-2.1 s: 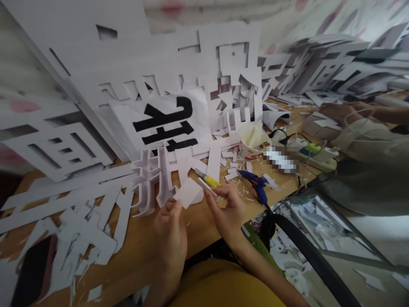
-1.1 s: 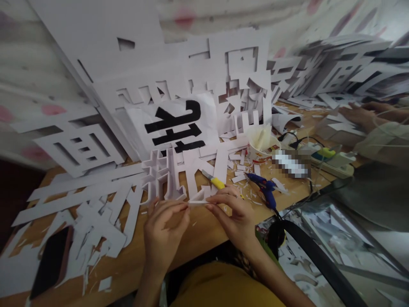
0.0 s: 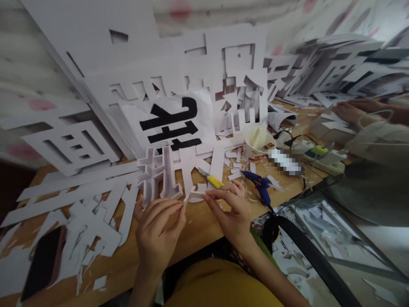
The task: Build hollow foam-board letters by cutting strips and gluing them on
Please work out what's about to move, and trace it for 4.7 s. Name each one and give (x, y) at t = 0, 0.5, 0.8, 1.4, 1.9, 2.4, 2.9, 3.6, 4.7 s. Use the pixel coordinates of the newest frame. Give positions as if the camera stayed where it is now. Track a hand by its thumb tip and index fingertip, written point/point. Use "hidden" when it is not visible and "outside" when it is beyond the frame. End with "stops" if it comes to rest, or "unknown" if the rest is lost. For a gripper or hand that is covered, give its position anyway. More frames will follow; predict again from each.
small rectangular white foam-board piece: (188, 196) (190, 197) (187, 204) (180, 206) (175, 196) (183, 193) (183, 195) (176, 202) (184, 202)
narrow white foam-board offcut: (199, 193) (202, 189) (204, 183) (190, 185) (193, 200) (186, 202) (188, 200) (199, 182) (381, 201)
left hand: (181, 206)/(184, 209) (182, 210)/(186, 212) (176, 212)/(178, 215) (167, 207)/(166, 208) (167, 205)/(167, 212) (175, 206)/(176, 212) (176, 207)/(176, 215) (166, 212)/(166, 222) (177, 207)/(173, 209)
right hand: (207, 194)/(206, 195) (209, 192)/(209, 194) (211, 185)/(210, 187) (197, 186)/(199, 185) (194, 204)/(202, 204) (189, 207)/(195, 212) (192, 202)/(198, 211) (202, 188)/(206, 196) (386, 209)/(390, 212)

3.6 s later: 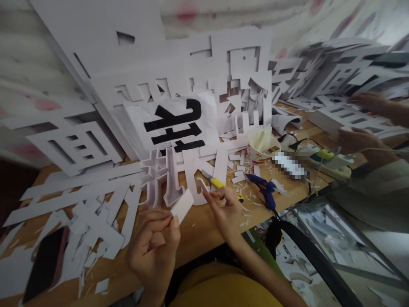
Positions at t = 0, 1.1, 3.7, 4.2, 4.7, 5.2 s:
small rectangular white foam-board piece: (182, 206) (188, 205) (156, 153) (156, 150) (159, 152) (169, 182)
narrow white foam-board offcut: (204, 186) (393, 209) hidden hidden hidden hidden
blue hot glue gun: (263, 186) (263, 186) hidden hidden (210, 166) (218, 184)
left hand: (172, 216)/(172, 227) (182, 211)/(178, 212) (151, 148)/(152, 155) (153, 145)/(153, 154) (154, 148)/(155, 155) (159, 175)/(163, 187)
right hand: (208, 192)/(211, 200) (399, 218)/(403, 220) unknown

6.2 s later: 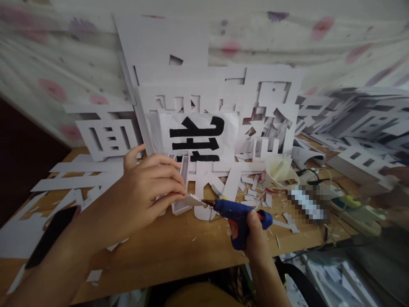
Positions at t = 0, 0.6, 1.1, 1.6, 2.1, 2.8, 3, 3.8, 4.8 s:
small rectangular white foam-board piece: (194, 201) (188, 202) (189, 203) (185, 201) (183, 197) (201, 187) (203, 188) (199, 187) (190, 181)
blue hot glue gun: (241, 214) (240, 219) (238, 218) (238, 217) (238, 216) (227, 220) (228, 218) (228, 218) (232, 215)
left hand: (184, 192)/(184, 199) (172, 193)/(174, 202) (177, 195)/(179, 202) (172, 193)/(174, 200) (169, 192)/(171, 198) (193, 181)/(191, 187) (196, 183)/(194, 191) (191, 182)/(189, 190) (180, 179)/(178, 185)
right hand: (249, 207)/(229, 227) (245, 212)/(228, 233) (247, 210)/(225, 232) (244, 210)/(225, 233) (244, 209)/(228, 228) (233, 219)/(213, 229) (233, 217)/(215, 230) (232, 213)/(219, 231) (234, 209)/(224, 225)

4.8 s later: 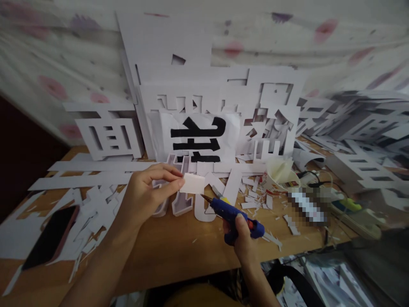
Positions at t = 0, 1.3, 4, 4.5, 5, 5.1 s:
small rectangular white foam-board piece: (192, 183) (173, 164) (177, 163) (170, 158) (170, 168) (172, 168)
blue hot glue gun: (234, 217) (271, 215) stops
left hand: (182, 181)/(181, 187) (166, 159)/(168, 162) (174, 160)/(174, 164) (179, 182)/(174, 191) (171, 172)/(170, 171) (171, 171)/(169, 171)
right hand: (236, 212)/(225, 228) (271, 238)/(322, 242) unknown

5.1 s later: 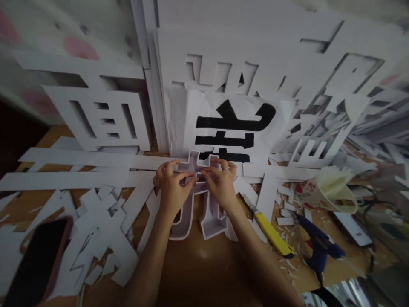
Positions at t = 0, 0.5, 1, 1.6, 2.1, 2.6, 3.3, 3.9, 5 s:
flat white foam cutout of the 扌 radical: (105, 228) (105, 228) (105, 228) (105, 228) (105, 228) (105, 228) (105, 228) (105, 228) (114, 198)
left hand: (195, 178)/(193, 177) (195, 178)/(192, 179) (196, 178)/(191, 178) (197, 177)/(193, 179) (195, 177)/(190, 180) (194, 177)/(191, 179) (185, 170)/(185, 170) (204, 183)/(207, 178) (134, 252)/(112, 241)
right hand: (203, 172)/(201, 172) (202, 172)/(200, 174) (200, 172)/(198, 176) (201, 172)/(199, 176) (218, 164)/(212, 164) (205, 172)/(203, 171) (250, 183)/(242, 183) (255, 276)/(250, 252) (259, 290)/(250, 281)

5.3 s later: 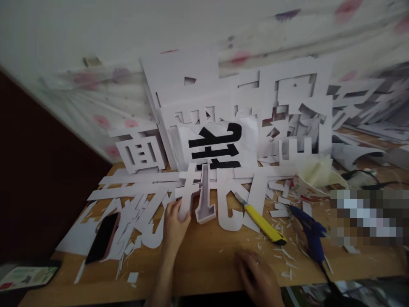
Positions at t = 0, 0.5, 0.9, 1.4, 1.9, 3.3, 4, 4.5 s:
left hand: (186, 209)/(184, 199) (188, 207)/(186, 199) (189, 207)/(185, 203) (187, 205)/(184, 201) (184, 203)/(178, 194) (179, 193)/(183, 185) stops

